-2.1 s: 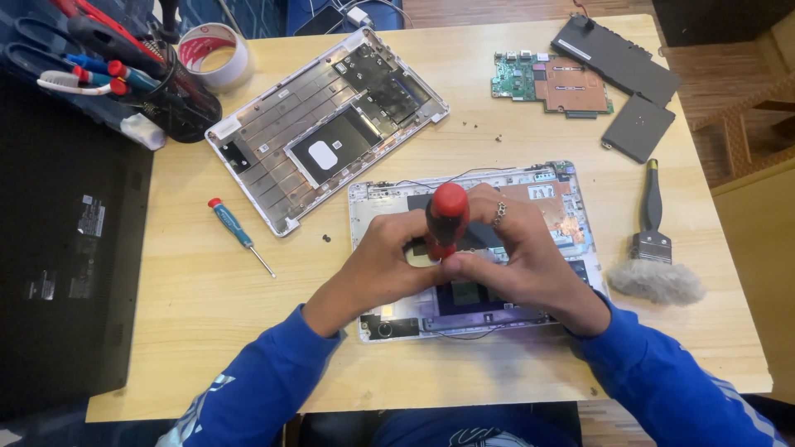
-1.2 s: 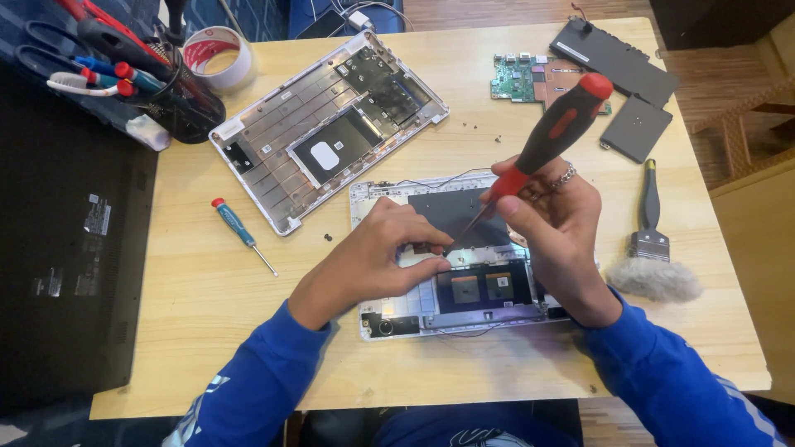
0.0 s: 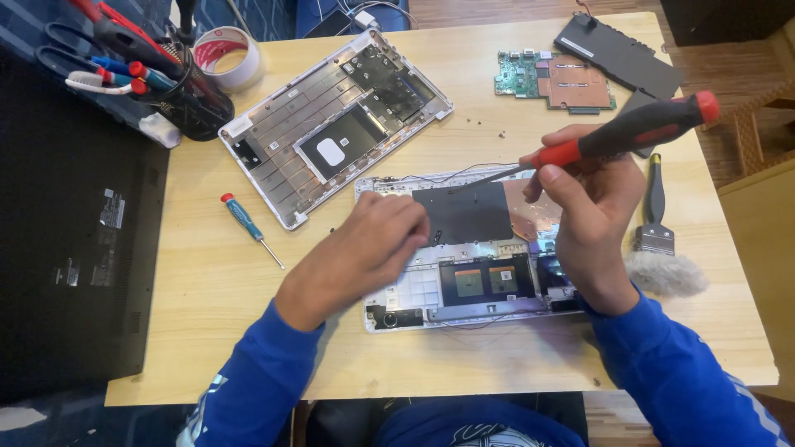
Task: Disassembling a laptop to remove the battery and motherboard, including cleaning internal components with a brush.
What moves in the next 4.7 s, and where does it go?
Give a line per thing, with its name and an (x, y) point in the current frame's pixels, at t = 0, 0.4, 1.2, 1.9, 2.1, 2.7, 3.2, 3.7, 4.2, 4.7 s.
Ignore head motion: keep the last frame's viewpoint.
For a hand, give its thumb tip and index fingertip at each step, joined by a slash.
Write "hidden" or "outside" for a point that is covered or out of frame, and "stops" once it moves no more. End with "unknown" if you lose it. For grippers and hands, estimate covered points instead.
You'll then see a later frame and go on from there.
large red and black screwdriver: (571, 150) (771, 114) (669, 211) (684, 226) (684, 226) (690, 218) (654, 249) stops
brush with fluffy grey bristles: (653, 236) (653, 236) (653, 236) (653, 236) (653, 236) (653, 236) (653, 236) (653, 236) (621, 248) (460, 288)
laptop touchpad module: (486, 281) (486, 281) (486, 281) (486, 281) (486, 281) (486, 281) (493, 277) (483, 271) (451, 192) (445, 185)
left hand: (422, 240)/(420, 242) (299, 223)/(309, 241) (345, 206)/(346, 208) (491, 297)/(470, 264) (495, 293)/(478, 261) (507, 291)/(477, 268) (509, 282)/(470, 266) (495, 256)/(479, 251) (443, 169)/(436, 184) (428, 165)/(424, 181)
right hand: (545, 166)/(544, 141) (734, 130)/(716, 146) (654, 217)/(686, 196) (709, 208)/(710, 212) (710, 207)/(717, 211) (688, 222)/(702, 213) (678, 229)/(680, 228) (687, 225)/(686, 226) (610, 259)/(643, 242) (482, 310)/(464, 283)

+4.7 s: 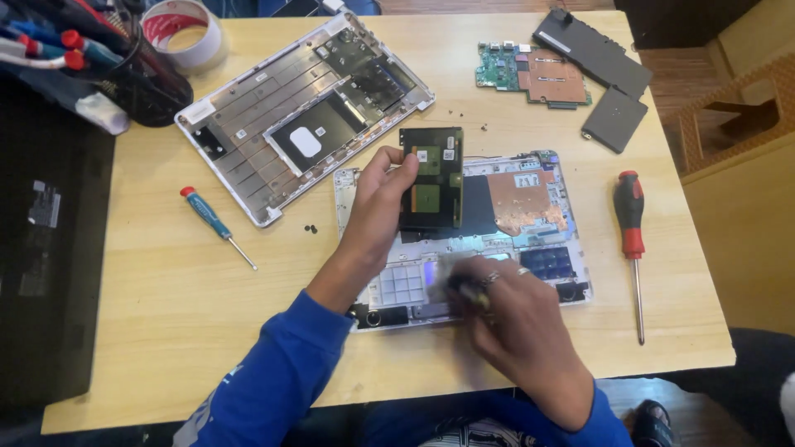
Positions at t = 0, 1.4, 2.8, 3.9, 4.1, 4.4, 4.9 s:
brush with fluffy grey bristles: (467, 287) (526, 276) (520, 278) (589, 192) (638, 145) (601, 137) (688, 85)
laptop touchpad module: (430, 178) (414, 170) (453, 190) (463, 223) (454, 179) (440, 199) (434, 203)
left hand: (415, 155)/(411, 172) (410, 154)/(410, 161) (462, 202)/(472, 142) (455, 182)/(500, 190) (452, 194)/(477, 158) (453, 227)/(461, 165) (453, 228)/(447, 175)
right hand: (471, 306)/(453, 279) (494, 279)/(490, 272) (452, 233)/(457, 227) (555, 168)/(553, 174) (606, 127)/(632, 117) (577, 127)/(602, 118) (688, 114)/(689, 117)

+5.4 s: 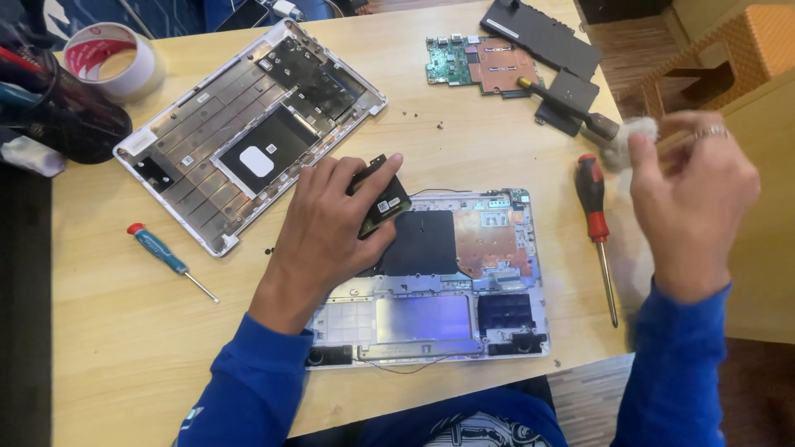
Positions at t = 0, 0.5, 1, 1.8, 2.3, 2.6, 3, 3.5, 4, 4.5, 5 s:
large red and black screwdriver: (598, 228) (585, 238) (551, 242) stops
brush with fluffy grey bristles: (590, 119) (590, 119) (593, 124) (437, 323) (403, 322) (510, 279) (359, 317) (370, 232) (546, 196) (450, 340) (521, 241)
laptop touchpad module: (379, 196) (381, 201) (372, 195) (372, 192) (372, 195) (360, 175) (311, 183) (315, 207) (332, 194) (382, 210) (383, 211)
left hand: (388, 220)/(394, 159) (401, 217)/(393, 169) (393, 206)/(374, 164) (395, 206)/(372, 164) (394, 207)/(372, 162) (366, 202)/(365, 143) (322, 203)/(325, 175) (328, 222)/(332, 200) (348, 219)/(351, 179) (395, 231)/(403, 191) (389, 224)/(400, 194)
right hand: (627, 138)/(651, 134) (576, 221)/(577, 193) (581, 153)/(617, 98) (431, 320)/(421, 301) (384, 318)/(377, 295) (480, 274)/(484, 260) (357, 322)/(333, 305) (357, 244)/(337, 225) (501, 203)/(500, 183) (428, 328)/(415, 311) (494, 243)/(488, 236)

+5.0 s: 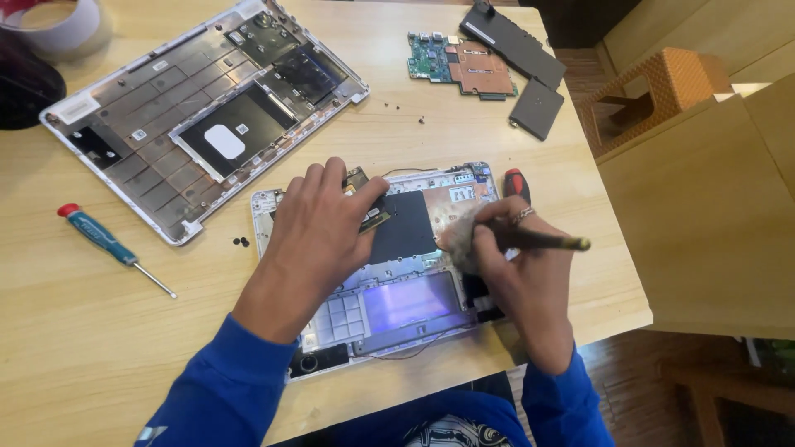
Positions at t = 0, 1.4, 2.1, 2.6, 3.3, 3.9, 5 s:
brush with fluffy grey bristles: (503, 237) (562, 217) stops
laptop touchpad module: (364, 204) (428, 210) (410, 273) (414, 275) (423, 286) stops
left hand: (370, 217)/(382, 187) (438, 228)/(429, 197) (406, 231)/(366, 248) (412, 256)/(398, 254) (407, 224)/(391, 235) (415, 261)/(410, 236) (402, 231)/(405, 220)
right hand: (476, 238)/(471, 231) (432, 213)/(410, 192) (436, 255)/(438, 253) (437, 257)/(440, 251) (442, 265)/(451, 263) (446, 287)/(442, 259) (438, 277)/(447, 256)

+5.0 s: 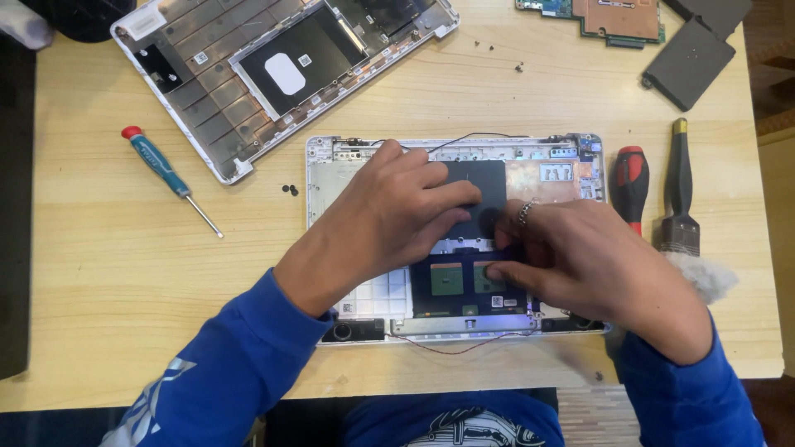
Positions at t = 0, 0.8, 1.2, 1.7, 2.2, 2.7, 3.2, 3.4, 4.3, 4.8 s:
large red and black screwdriver: (632, 219) (632, 219) (632, 219) (632, 219) (632, 219) (632, 219) (632, 219) (632, 219) (676, 229) (719, 171)
left hand: (461, 212)/(467, 202) (471, 261)/(457, 252) (469, 264)/(478, 250) (479, 264)/(484, 255) (474, 274)/(484, 250) (477, 281)/(472, 251) (473, 342)/(446, 269) (469, 339)/(445, 272) (281, 193)/(289, 190) (327, 207)/(323, 211)
right hand: (494, 273)/(510, 250) (509, 275)/(522, 257) (504, 276)/(498, 251) (519, 269)/(512, 256) (519, 261)/(498, 248) (493, 346)/(484, 235) (484, 334)/(488, 271) (482, 335)/(484, 270) (696, 183)/(694, 173) outside/(783, 123)

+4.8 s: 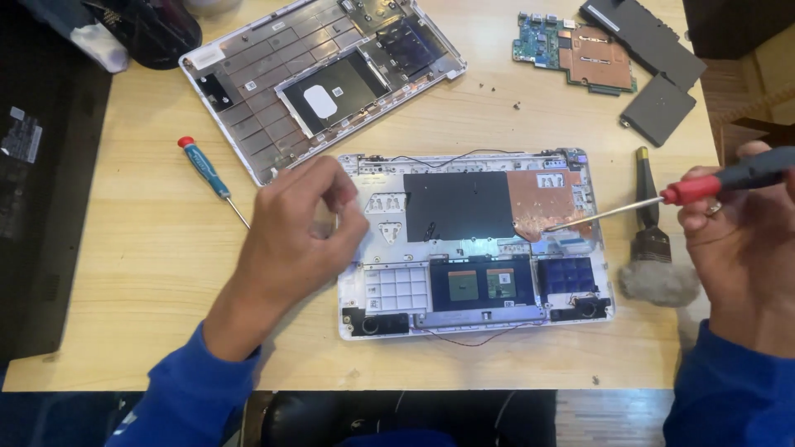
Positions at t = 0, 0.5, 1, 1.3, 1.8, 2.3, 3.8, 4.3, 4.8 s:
large red and black screwdriver: (689, 190) (672, 140) (673, 164) (656, 181) (648, 186) (649, 194) (619, 208) (613, 207) (626, 216)
tiny black screw: hidden hidden hidden (490, 200) (484, 201) (484, 197) (483, 211) (477, 212) (486, 253)
left hand: (354, 207)/(350, 210) (489, 184)/(471, 202) (496, 187)/(484, 205) (488, 177)/(477, 205) (486, 181)/(473, 207) (484, 179)/(471, 203) (473, 218)/(476, 205) (472, 230)/(476, 200) (465, 245)/(482, 208)
right hand: (779, 172)/(740, 154) (725, 119)/(709, 109) (718, 149)/(712, 130) (702, 173)/(719, 150) (693, 184)/(709, 159) (695, 199)/(721, 171) (649, 201)/(685, 183) (643, 201)/(675, 181) (660, 201)/(676, 180)

